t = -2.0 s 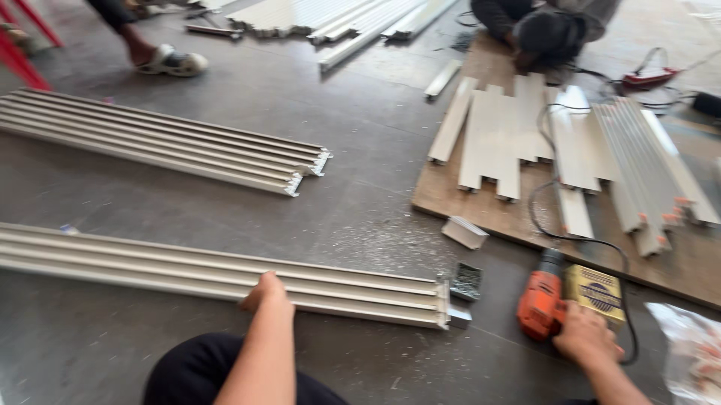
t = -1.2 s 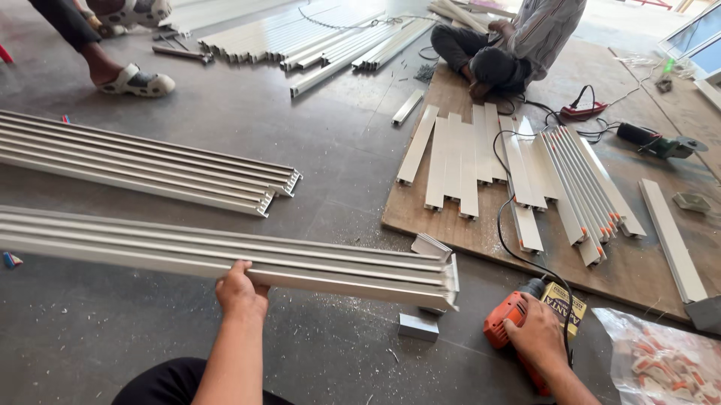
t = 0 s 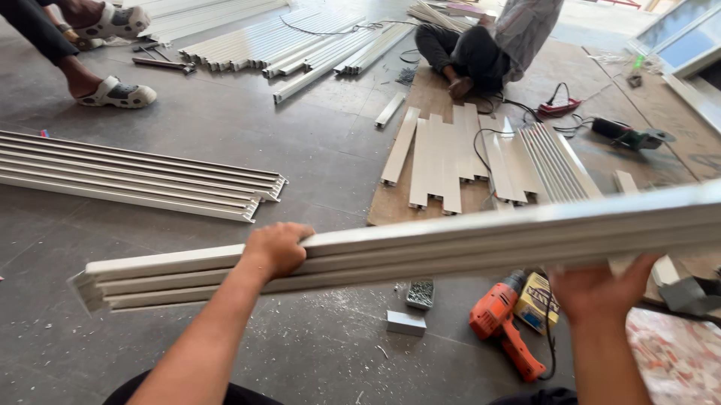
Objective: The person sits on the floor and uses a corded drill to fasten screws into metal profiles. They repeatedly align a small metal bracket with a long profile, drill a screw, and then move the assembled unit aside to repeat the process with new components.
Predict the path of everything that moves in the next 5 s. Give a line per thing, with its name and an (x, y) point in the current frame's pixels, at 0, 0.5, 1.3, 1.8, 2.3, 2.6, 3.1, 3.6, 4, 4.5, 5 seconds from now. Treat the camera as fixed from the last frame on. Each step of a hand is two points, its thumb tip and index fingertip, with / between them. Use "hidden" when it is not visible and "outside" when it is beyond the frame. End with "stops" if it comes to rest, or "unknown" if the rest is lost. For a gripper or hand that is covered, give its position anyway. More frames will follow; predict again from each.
long grooved aluminium profile: (411, 250) (306, 296) (243, 301) (250, 305) (247, 307) (255, 306) (258, 307) (252, 306) (250, 303) hidden hidden
small white metal bracket: hidden hidden hidden hidden hidden hidden hidden (416, 239) (447, 257) (442, 276) (438, 295)
small silver metal block: (406, 323) (406, 323) (406, 323) (419, 319) (423, 318) stops
left hand: (293, 249)/(310, 240) (334, 318)/(348, 265) (225, 317)/(240, 269) (330, 348)/(334, 284) (338, 348)/(333, 290) (337, 349)/(332, 289) (338, 350)/(331, 291) (338, 351)/(333, 290) (337, 344)/(334, 283) unknown
right hand: (669, 249)/(604, 219) (402, 313)/(395, 304) (404, 330)/(398, 343) (420, 335)/(417, 319) (429, 331)/(426, 321) (429, 297)/(430, 288) (429, 278)/(432, 273) (426, 244)/(429, 242) (449, 268)/(465, 254) (446, 255)/(458, 240) (447, 274)/(452, 270)

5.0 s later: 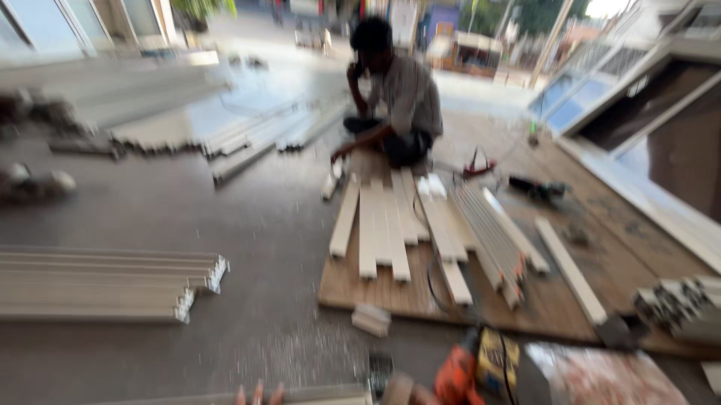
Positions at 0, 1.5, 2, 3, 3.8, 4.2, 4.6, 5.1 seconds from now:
orange corded drill: (460, 371) (460, 371) (460, 371) (460, 371) (460, 371) (460, 371) (460, 371) outside
small white metal bracket: (397, 392) outside outside outside stops
small open box of screws: (381, 369) (381, 369) (381, 369) (381, 369) (381, 369) (376, 390) stops
right hand: (403, 365)/(408, 358) outside outside outside outside (379, 400)/(380, 396) (374, 398)/(377, 393) (448, 373)/(451, 375)

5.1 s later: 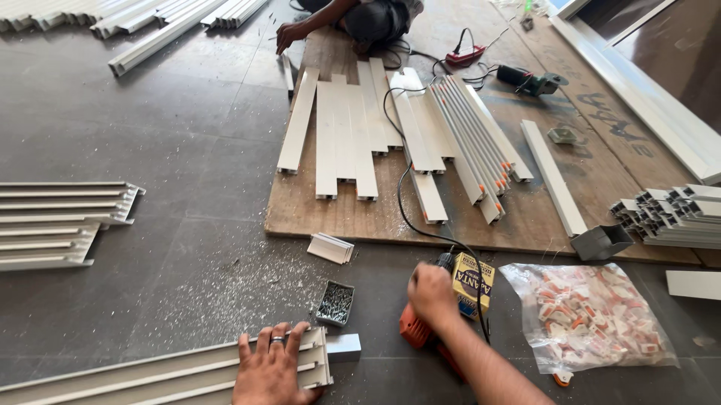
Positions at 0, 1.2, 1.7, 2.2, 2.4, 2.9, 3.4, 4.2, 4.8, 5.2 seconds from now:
long grooved aluminium profile: (175, 382) (171, 384) (154, 389) outside (89, 404) (106, 401) (119, 396) (122, 401) (125, 400) (119, 400)
orange corded drill: (421, 323) (428, 341) (428, 341) (433, 357) (434, 358) (425, 312) (404, 337) (389, 342) (314, 338) (290, 334)
small metal screw: hidden hidden (372, 290) (378, 287) (375, 288) (358, 222) hidden hidden hidden hidden
left hand: (319, 392)/(299, 323) (304, 377)/(290, 324) (306, 394)/(294, 322) (327, 393)/(304, 315) (327, 392)/(309, 313) (331, 394)/(310, 320) (328, 391)/(309, 320) (324, 395)/(317, 323) stops
right hand: (410, 279)/(414, 280) (367, 273)/(364, 272) (397, 298)/(385, 288) (475, 362)/(451, 337) (474, 353)/(454, 329) (456, 343)/(462, 312) (431, 363)/(449, 350) (434, 371)/(448, 358) (375, 369)/(392, 347) (360, 363)/(382, 342)

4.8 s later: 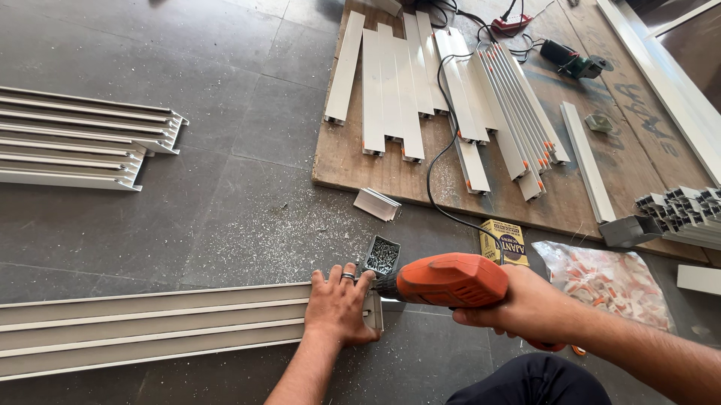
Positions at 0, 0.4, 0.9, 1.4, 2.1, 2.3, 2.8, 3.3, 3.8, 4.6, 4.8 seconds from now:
orange corded drill: (453, 282) (433, 276) (410, 271) (410, 264) (419, 266) (419, 265) (421, 270) (422, 272) (421, 270) stops
right hand: (453, 319)/(462, 302) (440, 313)/(454, 296) (439, 305)/(443, 292) (450, 295)/(449, 284) (451, 295)/(454, 282) (449, 292)/(453, 281) (450, 293)/(454, 282) (449, 293)/(451, 281) stops

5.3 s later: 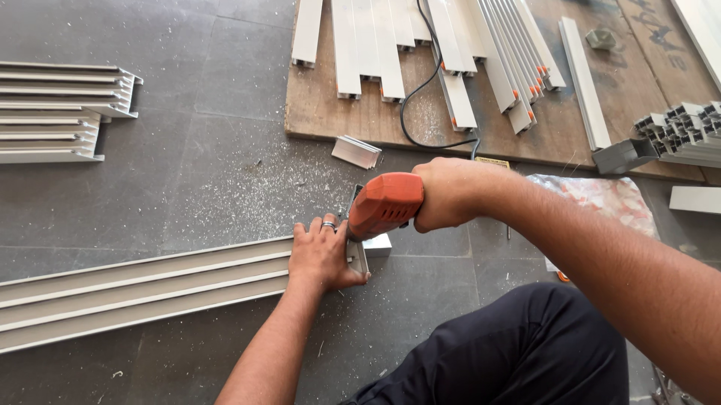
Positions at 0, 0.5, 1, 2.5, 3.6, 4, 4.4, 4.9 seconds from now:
orange corded drill: (386, 205) (388, 204) (385, 206) (408, 211) (458, 180) (450, 176) stops
left hand: (363, 283)/(342, 224) (366, 283)/(342, 224) (365, 284)/(344, 223) (368, 286)/(342, 210) (361, 230)/(339, 205) (341, 209)/(343, 202) (334, 208)/(332, 204) (342, 194)/(333, 193)
right hand: (428, 227)/(432, 218) (430, 225)/(432, 215) (428, 226)/(431, 215) (445, 224)/(442, 210) (443, 204)/(430, 197) (436, 203)/(424, 195) (434, 204)/(422, 197) (432, 207)/(420, 201)

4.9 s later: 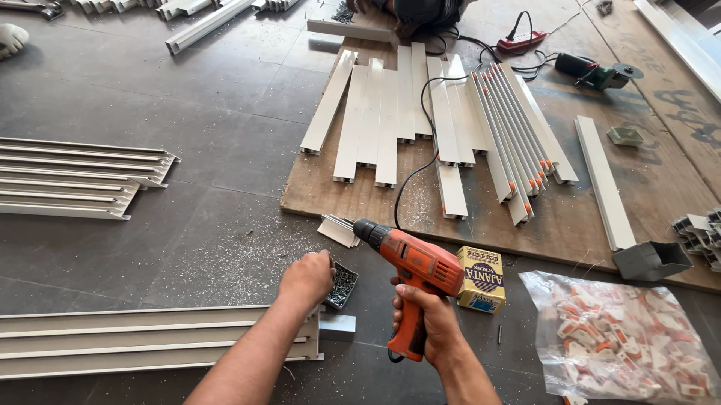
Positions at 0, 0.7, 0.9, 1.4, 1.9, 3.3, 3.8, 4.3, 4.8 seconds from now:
long grooved aluminium profile: (158, 340) (158, 340) (158, 340) (158, 340) (158, 340) (95, 338) (100, 336) (108, 334) (113, 335)
orange corded drill: (419, 264) (388, 272) (376, 280) (370, 283) (372, 290) (419, 291) (352, 294) (335, 295) (334, 296)
small white metal bracket: (313, 336) (313, 336) (313, 336) (313, 336) (313, 336) (323, 322) (316, 318) stops
small metal screw: (331, 262) (283, 253) (279, 252) (274, 256) (259, 263) (321, 316) hidden hidden hidden
left hand: (331, 269)/(325, 267) (278, 253)/(284, 249) (267, 252)/(279, 254) (264, 255)/(273, 262) (252, 262)/(270, 274) (338, 347)/(307, 290) stops
right hand: (399, 290)/(394, 282) (377, 308)/(370, 297) (367, 318)/(360, 304) (362, 324)/(355, 310) (365, 335)/(358, 315) (433, 339)/(429, 314) (373, 336)/(378, 324) (365, 325)/(369, 314) (367, 323)/(372, 307)

